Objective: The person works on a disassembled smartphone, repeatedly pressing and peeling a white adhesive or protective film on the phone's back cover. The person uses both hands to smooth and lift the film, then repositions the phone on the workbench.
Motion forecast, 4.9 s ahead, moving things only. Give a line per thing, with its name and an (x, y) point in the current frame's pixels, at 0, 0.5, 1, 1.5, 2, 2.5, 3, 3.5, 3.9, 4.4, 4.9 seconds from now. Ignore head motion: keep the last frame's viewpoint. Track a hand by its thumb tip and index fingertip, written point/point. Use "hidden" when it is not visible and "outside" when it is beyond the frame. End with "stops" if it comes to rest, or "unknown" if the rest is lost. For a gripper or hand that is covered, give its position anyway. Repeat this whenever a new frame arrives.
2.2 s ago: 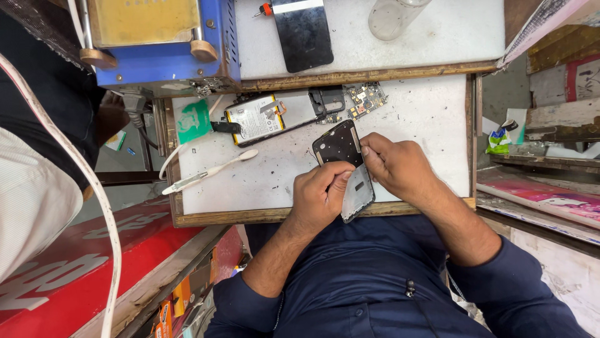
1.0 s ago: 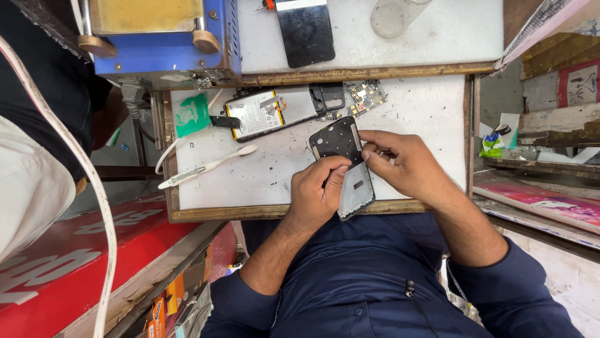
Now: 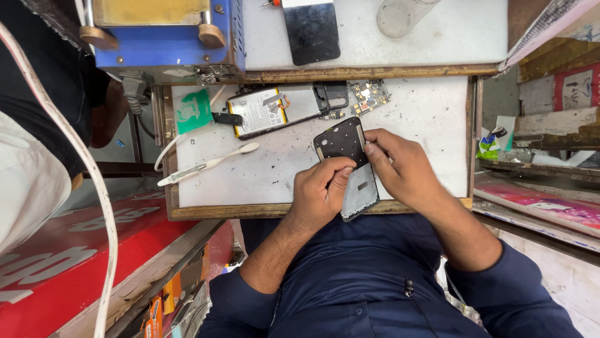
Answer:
black and grey phone back cover: (349, 168) (347, 164) (338, 157) (338, 158) (337, 160) (333, 159) (321, 153) (332, 158) stops
left hand: (350, 167)/(351, 163) (348, 164)/(348, 158) (345, 163)/(344, 156) (345, 164)/(343, 159) (343, 166)/(341, 162) (339, 165)/(336, 160) (315, 152)/(315, 147) (328, 158)/(328, 154) (331, 159)/(331, 155) stops
right hand: (368, 147)/(361, 138) (366, 149)/(366, 136) (353, 134)/(354, 127) (355, 133)/(355, 130) (355, 135)/(355, 132) (350, 146)/(349, 128) (362, 139)/(356, 133) (352, 149)/(350, 133) (360, 154)/(356, 140) stops

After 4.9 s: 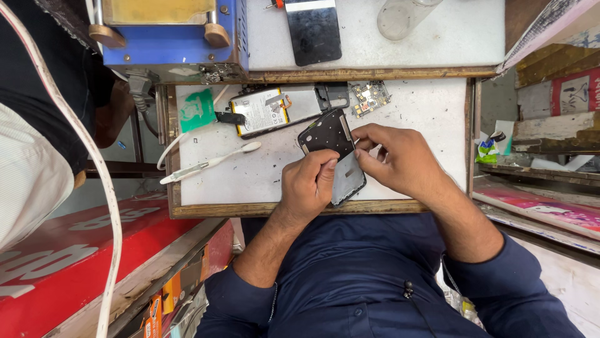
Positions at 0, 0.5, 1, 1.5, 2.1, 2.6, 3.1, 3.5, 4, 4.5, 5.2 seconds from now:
right hand: (358, 153)/(355, 136) (359, 151)/(355, 135) (358, 147)/(357, 137) (357, 149)/(354, 134) (357, 144)/(352, 131) (357, 146)/(352, 131) (360, 145)/(356, 133) (361, 151)/(355, 134) (360, 141)/(361, 136) stops

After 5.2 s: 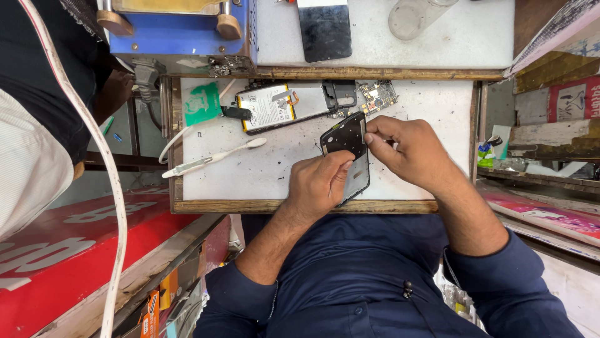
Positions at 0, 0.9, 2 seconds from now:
black and grey phone back cover: (349, 157) (348, 158) (362, 149)
left hand: (353, 160)/(350, 155) (352, 158)/(351, 154) (363, 168)/(371, 155)
right hand: (367, 139)/(367, 135) (372, 148)/(365, 136) (379, 145)/(386, 142)

